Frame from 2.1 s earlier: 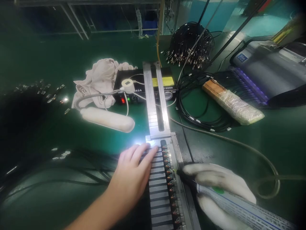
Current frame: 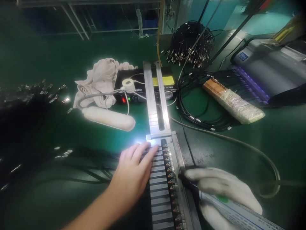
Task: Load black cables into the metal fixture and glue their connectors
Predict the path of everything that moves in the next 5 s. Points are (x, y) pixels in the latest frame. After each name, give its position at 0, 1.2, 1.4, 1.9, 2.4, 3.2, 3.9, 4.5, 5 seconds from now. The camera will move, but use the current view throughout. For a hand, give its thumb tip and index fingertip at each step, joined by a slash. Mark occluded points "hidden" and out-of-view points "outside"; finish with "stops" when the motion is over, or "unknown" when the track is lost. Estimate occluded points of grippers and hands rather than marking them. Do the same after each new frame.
glue dispenser syringe with black tip: (229, 207) (232, 216) (233, 218) (234, 219) (231, 213) (236, 224) (236, 225) (237, 226) outside
right hand: (203, 197)/(200, 192) (206, 201)/(202, 199) (206, 202)/(202, 200) (208, 205)/(206, 205) (205, 200)/(202, 196) (209, 209)/(205, 205) (208, 211)/(205, 206) (210, 211)/(208, 209) (213, 217)/(210, 212)

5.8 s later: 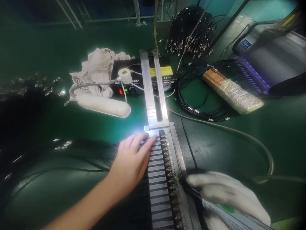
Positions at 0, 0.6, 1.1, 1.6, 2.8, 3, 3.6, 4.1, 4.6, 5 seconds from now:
glue dispenser syringe with black tip: (229, 213) (230, 215) (229, 211) outside (235, 227) (235, 226) (236, 225) outside outside outside
right hand: (207, 198)/(204, 200) (207, 201)/(204, 202) (205, 200)/(203, 196) (211, 209)/(206, 212) (209, 210)/(207, 210) (208, 208)/(206, 206) (210, 213)/(208, 206) (216, 224)/(209, 219) (215, 223)/(210, 224) (216, 222)/(210, 222)

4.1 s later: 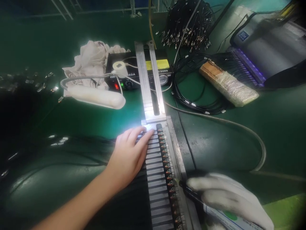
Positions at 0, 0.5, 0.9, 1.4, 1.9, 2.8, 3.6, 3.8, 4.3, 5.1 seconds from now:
glue dispenser syringe with black tip: (231, 220) (233, 222) (232, 222) (233, 220) outside outside outside outside outside outside
right hand: (209, 207)/(203, 204) (208, 206)/(203, 208) (209, 205)/(203, 206) (211, 207)/(206, 207) (209, 207)/(206, 214) (220, 223)/(210, 220) outside outside/(214, 228) outside/(213, 229) outside/(211, 225)

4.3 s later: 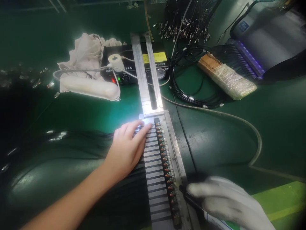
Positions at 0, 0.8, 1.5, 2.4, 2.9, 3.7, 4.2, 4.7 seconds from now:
glue dispenser syringe with black tip: (223, 224) (228, 225) outside outside outside outside outside outside
right hand: (213, 218)/(206, 214) (208, 218)/(205, 210) outside/(210, 227) outside/(212, 226) unknown

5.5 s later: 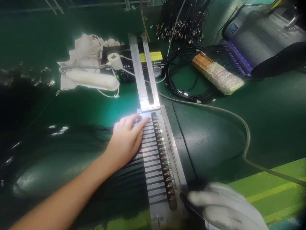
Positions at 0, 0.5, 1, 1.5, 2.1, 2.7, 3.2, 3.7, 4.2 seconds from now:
glue dispenser syringe with black tip: (212, 226) (215, 226) outside outside outside outside outside outside outside

